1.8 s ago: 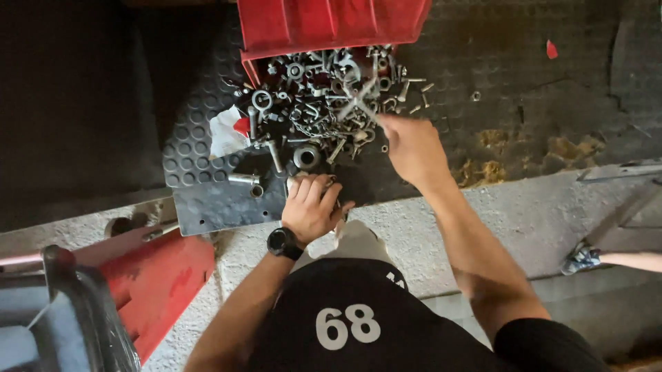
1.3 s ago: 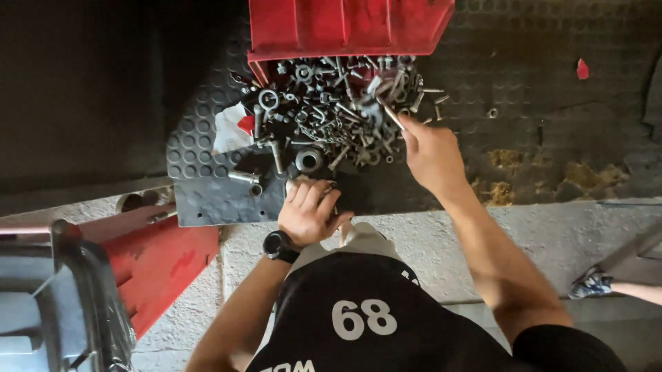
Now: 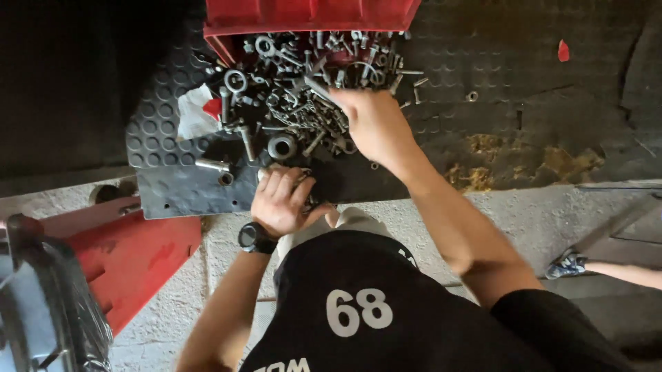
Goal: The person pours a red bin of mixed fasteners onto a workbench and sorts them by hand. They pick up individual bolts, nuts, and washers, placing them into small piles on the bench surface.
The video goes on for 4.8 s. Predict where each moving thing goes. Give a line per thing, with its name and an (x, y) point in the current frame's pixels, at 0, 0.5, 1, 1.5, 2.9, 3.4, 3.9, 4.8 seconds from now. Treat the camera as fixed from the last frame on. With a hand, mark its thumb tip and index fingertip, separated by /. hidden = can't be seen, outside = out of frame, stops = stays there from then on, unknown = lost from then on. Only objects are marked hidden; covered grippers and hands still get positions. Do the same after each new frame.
T-handle socket wrench: (323, 93) (444, 127) (437, 137) stops
round metal part with white rag: (287, 182) (284, 182) (339, 238) (547, 278) hidden outside outside outside
left hand: (332, 208)/(312, 180) (327, 201)/(312, 182) (363, 262)/(357, 247) (576, 313)/(581, 271) unknown
right hand: (349, 106)/(325, 101) (427, 169)/(450, 130) (414, 248)/(396, 222) (577, 311)/(510, 261) outside outside outside outside

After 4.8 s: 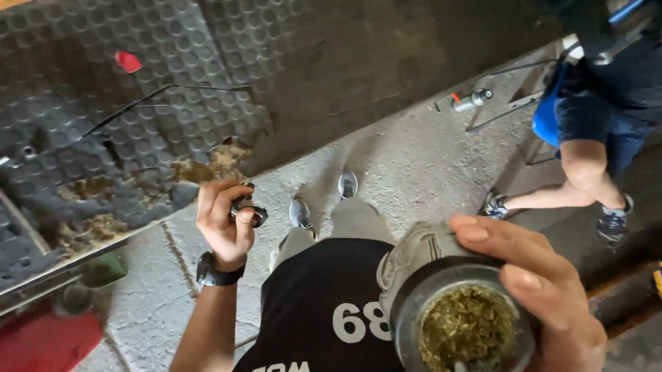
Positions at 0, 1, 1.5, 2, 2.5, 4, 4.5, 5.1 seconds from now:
T-handle socket wrench: (21, 220) (21, 220) (21, 220) (21, 220) (3, 197) outside outside outside
metal mate cup with straw: (455, 310) (305, 82) (308, 90) (341, 83) stops
round metal part with white rag: (245, 207) (150, 212) outside outside outside outside outside outside
left hand: (248, 213)/(250, 191) (155, 208)/(151, 197) outside outside outside outside outside outside
right hand: (519, 314)/(510, 273) (306, 138)/(311, 24) (299, 111)/(322, 50) (152, 207)/(151, 193) (29, 216)/(42, 213) outside outside outside

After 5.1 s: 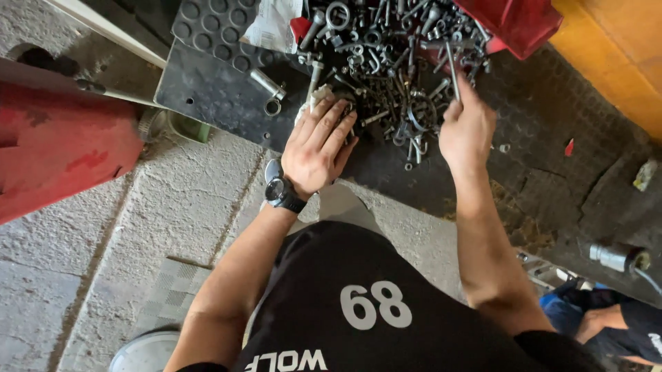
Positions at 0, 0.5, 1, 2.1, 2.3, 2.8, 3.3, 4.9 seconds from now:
T-handle socket wrench: (453, 74) (453, 79) (453, 84) hidden hidden (468, 83) hidden (442, 117)
round metal part with white rag: (331, 106) (333, 108) (332, 108) (337, 112) (339, 109) (337, 110) (336, 110) (316, 116)
left hand: (355, 135)/(354, 113) (357, 135)/(354, 113) (360, 135)/(356, 114) (357, 136)/(357, 119) (358, 136)/(357, 118) (357, 136)/(357, 119) (358, 136)/(357, 118) (353, 141)/(353, 127)
right hand: (461, 103)/(461, 67) (397, 20)/(394, 19) (447, 93)/(464, 90) (448, 61)/(446, 58) (435, 53)/(433, 38) (468, 100)/(470, 67) unknown

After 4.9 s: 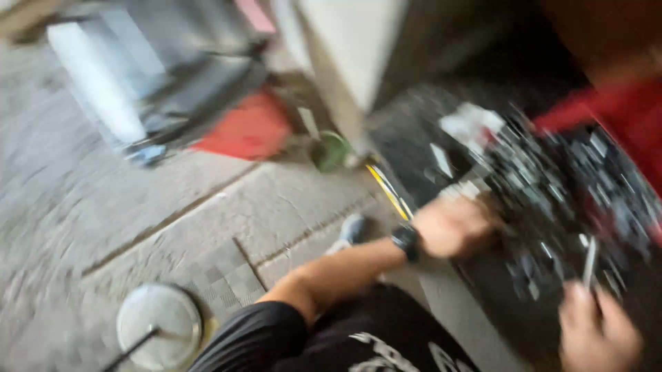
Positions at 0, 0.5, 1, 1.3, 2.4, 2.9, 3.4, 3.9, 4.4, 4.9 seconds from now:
T-handle socket wrench: (590, 266) (593, 243) (597, 219) (600, 204) (583, 226) (567, 199) (590, 209) (611, 219) (580, 241) (607, 221)
round metal part with white rag: (471, 202) (480, 192) (474, 201) (487, 209) hidden hidden hidden hidden hidden hidden
left hand: (492, 237)/(498, 226) (494, 227)/(506, 208) (494, 242)/(499, 222) (503, 246)/(503, 226) (472, 213)/(466, 174) (473, 204)/(460, 171) stops

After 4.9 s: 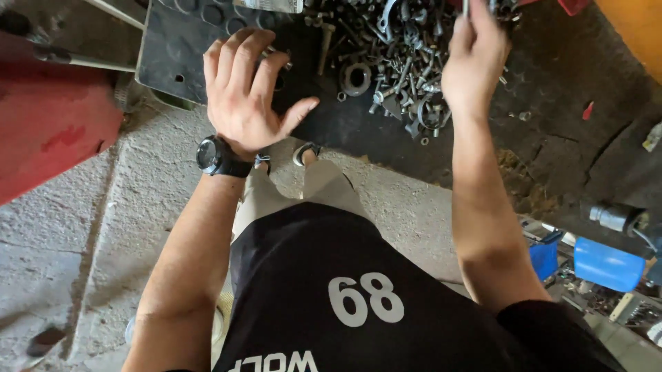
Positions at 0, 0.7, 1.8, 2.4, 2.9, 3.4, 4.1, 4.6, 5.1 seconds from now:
T-handle socket wrench: (465, 8) (435, 43) (465, 41) (477, 33) (507, 22) (526, 37) (514, 47) (514, 54) (518, 57)
right hand: (468, 27)/(468, 3) (453, 76)/(458, 41) (477, 76)/(478, 42) (488, 67)/(496, 36) (512, 49)/(523, 14) (522, 61)/(537, 26) (511, 72)/(512, 57) (505, 77)/(506, 55) (502, 70)/(498, 47)

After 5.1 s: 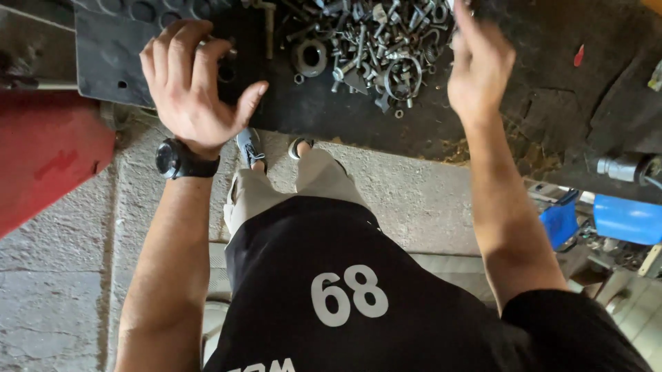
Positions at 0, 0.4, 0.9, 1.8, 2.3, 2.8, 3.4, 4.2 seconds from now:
T-handle socket wrench: (452, 4) hidden hidden (460, 88) (439, 107) stops
right hand: (468, 26)/(456, 0) (492, 8)/outside outside/(455, 5) (475, 106)/(477, 90) unknown

